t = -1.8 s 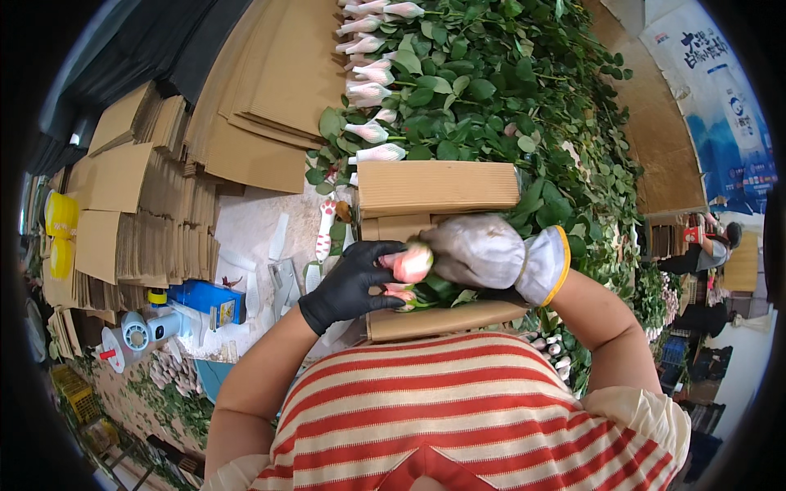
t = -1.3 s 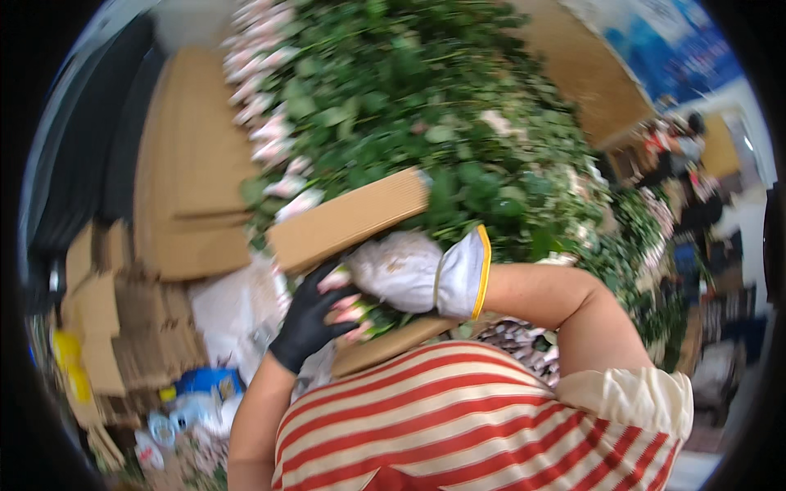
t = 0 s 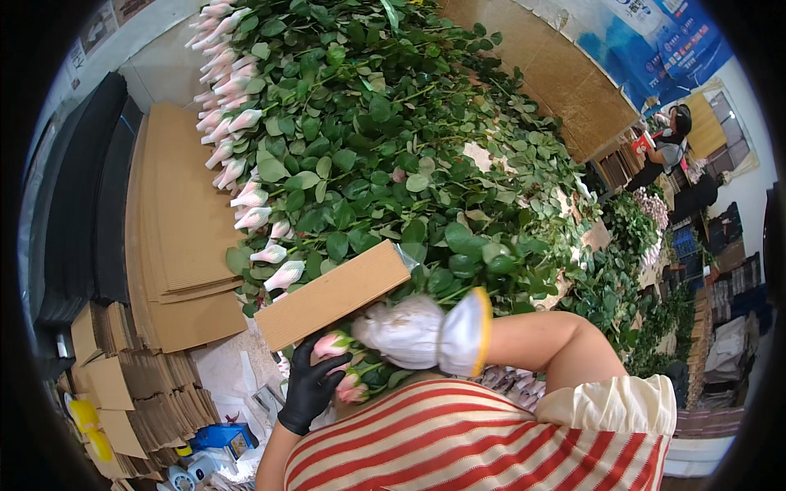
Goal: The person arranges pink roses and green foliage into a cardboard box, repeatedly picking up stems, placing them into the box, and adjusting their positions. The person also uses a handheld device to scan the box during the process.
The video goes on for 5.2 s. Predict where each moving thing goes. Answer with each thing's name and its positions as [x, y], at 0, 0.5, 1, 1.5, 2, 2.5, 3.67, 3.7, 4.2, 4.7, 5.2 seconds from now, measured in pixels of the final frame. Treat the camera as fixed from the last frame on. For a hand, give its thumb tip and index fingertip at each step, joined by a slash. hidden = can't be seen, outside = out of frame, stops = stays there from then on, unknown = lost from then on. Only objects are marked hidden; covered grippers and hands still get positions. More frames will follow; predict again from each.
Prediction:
pink rose with leafy stem: [332, 347] [500, 15] hidden hidden hidden hidden hidden hidden hidden hidden hidden
pink rose with leafy stem: hidden hidden [230, 204] [245, 117] [227, 223] outside [320, 369] [328, 371] [381, 355] [336, 339] [405, 353]
left hand: [341, 376]/[344, 358] [353, 389]/[332, 353] [362, 394]/[346, 362] [361, 391]/[348, 358] [352, 390]/[339, 363] [357, 387]/[346, 356] [301, 405]/[291, 395] [298, 410]/[295, 406] [358, 379]/[346, 348] [361, 377]/[349, 352] [344, 384]/[338, 357]
right hand: [384, 338]/[378, 328] [492, 32]/outside [269, 193]/[261, 183] [286, 130]/[284, 121] [249, 197]/[251, 187] [309, 16]/[323, 12] [327, 324]/[303, 314] [330, 325]/[308, 316] [400, 345]/[376, 316] [358, 336]/[340, 322] [399, 353]/[394, 328]

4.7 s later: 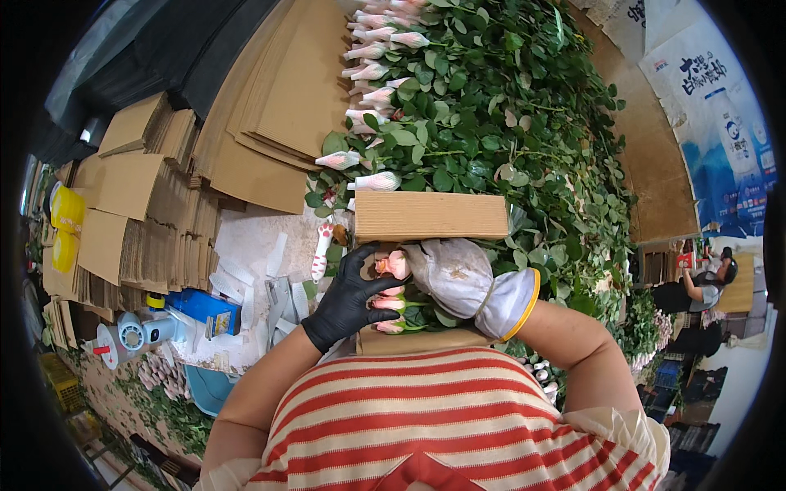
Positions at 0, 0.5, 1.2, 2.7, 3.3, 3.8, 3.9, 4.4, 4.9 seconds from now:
pink rose with leafy stem: [394, 264] [522, 291] [529, 305] [390, 254] [399, 267] stops
pink rose with leafy stem: hidden hidden hidden hidden hidden hidden hidden [458, 16] outside
left hand: [391, 313]/[397, 283] [395, 306]/[407, 276] [497, 327]/[521, 284] [395, 317]/[404, 280] [386, 304]/[394, 280] [386, 301]/[393, 262] [385, 303]/[391, 265] [384, 302]/[392, 270] [391, 298]/[401, 262]
right hand: [422, 270]/[413, 249] [497, 289]/[524, 258] [501, 296]/[533, 264] [415, 261]/[418, 252] [349, 164]/[366, 150] unknown

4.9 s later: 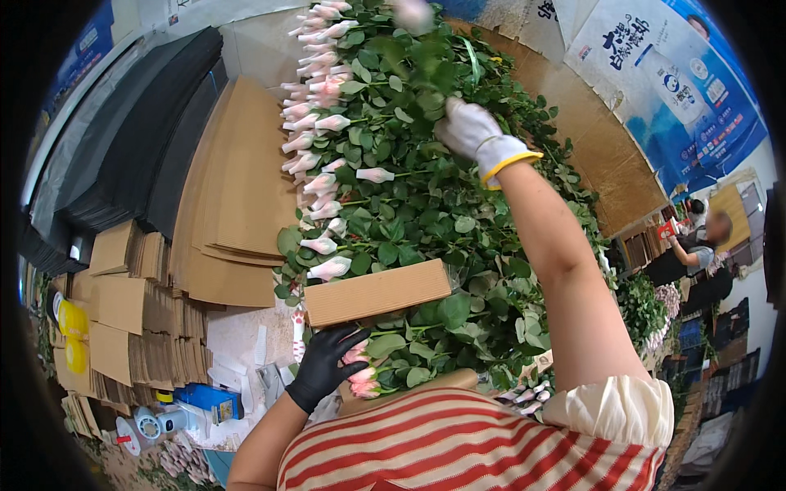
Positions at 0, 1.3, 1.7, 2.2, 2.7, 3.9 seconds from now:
pink rose with leafy stem: [413, 15] [397, 338] [370, 356] [352, 330] stops
left hand: [365, 368]/[365, 335] [317, 387]/[309, 366] [370, 357]/[371, 324] [366, 365]/[368, 344] [363, 366]/[364, 344] [368, 381]/[362, 351]
right hand: [440, 116]/[448, 111] [524, 309]/[511, 295] [411, 358]/[405, 348] [387, 330]/[384, 321] [375, 331]/[378, 323] [386, 338]/[384, 326]

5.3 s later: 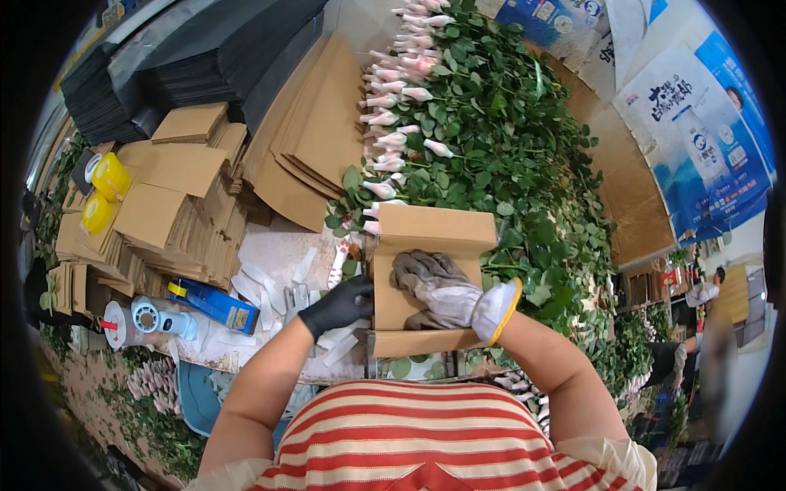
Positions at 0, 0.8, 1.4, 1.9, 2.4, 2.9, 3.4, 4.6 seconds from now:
rose with white mesh sleeve: [438, 149] [438, 149] [438, 149] [438, 149] [438, 149] [412, 157] [386, 166] hidden
cardboard divider sheet: [420, 291] [416, 205] [411, 297] [408, 297] [424, 288] stops
left hand: [378, 311]/[387, 292] [378, 260]/[373, 260] [378, 257]/[373, 254] [395, 331]/[416, 285] [387, 332]/[396, 315] [388, 330]/[394, 317] [387, 331]/[399, 319] [386, 324]/[391, 316]
right hand: [414, 322]/[404, 279] [429, 162]/[399, 115] [415, 287]/[424, 288] [427, 296]/[438, 294] [458, 155]/[458, 153] [573, 70]/[576, 63] [408, 168]/[407, 164] [537, 84]/[532, 69]

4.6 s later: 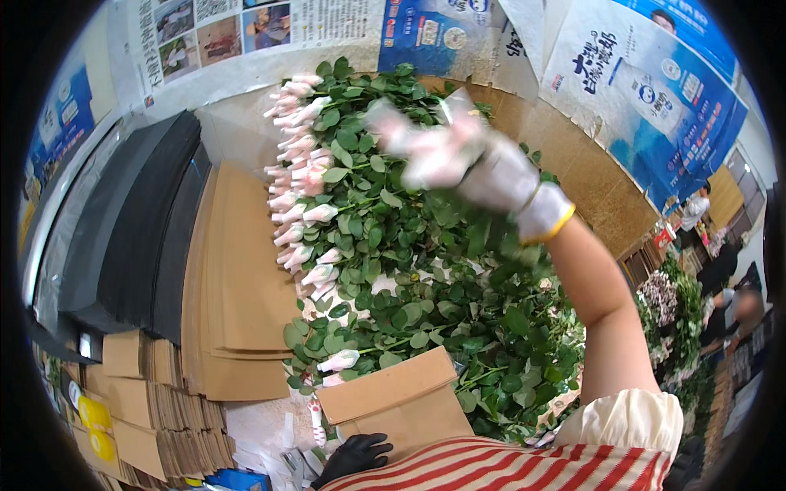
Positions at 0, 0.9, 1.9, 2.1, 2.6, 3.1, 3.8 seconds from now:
bunch of pink roses: [432, 150] [327, 183] [297, 397] [301, 411] [300, 394] [295, 413] [361, 391]
left hand: [385, 459]/[387, 450] [374, 456]/[378, 440] [275, 414]/[273, 397] [271, 465]/[272, 452] [291, 412]/[279, 402] [324, 461]/[293, 432] [310, 478]/[298, 471]
right hand: [446, 165]/[433, 145] [358, 182]/[350, 174] [311, 401]/[283, 378] [311, 388]/[283, 368] [308, 393]/[274, 368] [315, 399]/[286, 379] [347, 392]/[331, 368]

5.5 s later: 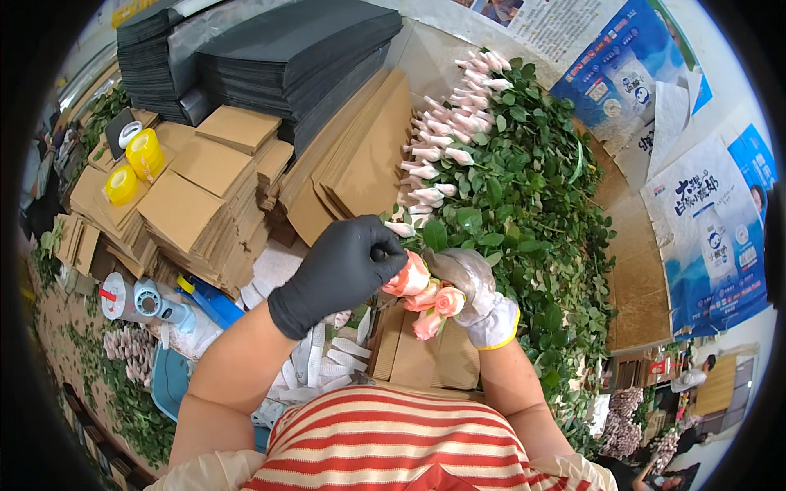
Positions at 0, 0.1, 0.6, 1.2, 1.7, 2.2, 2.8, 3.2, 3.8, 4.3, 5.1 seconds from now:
bunch of pink roses: [427, 292] [432, 292] [443, 285] [447, 291] [443, 289] [436, 282] [454, 282] [458, 289] [459, 285] [501, 267] [426, 338]
left hand: [399, 264]/[393, 258] [398, 260]/[394, 256] [380, 296]/[384, 271] [426, 291]/[426, 276] [407, 307]/[429, 294] [396, 306]/[414, 294] [334, 302]/[345, 274] [437, 291]/[433, 258] [436, 293]/[438, 286] [408, 339]/[416, 335] [392, 375]/[412, 359]
right hand: [427, 293]/[425, 259] [430, 297]/[429, 262] [440, 276]/[441, 255] [437, 287]/[437, 252] [436, 285]/[438, 250] [431, 280]/[433, 245] [442, 281]/[448, 249] [448, 280]/[450, 249] [447, 271]/[446, 247] [490, 256]/[496, 220] [503, 384]/[517, 348]

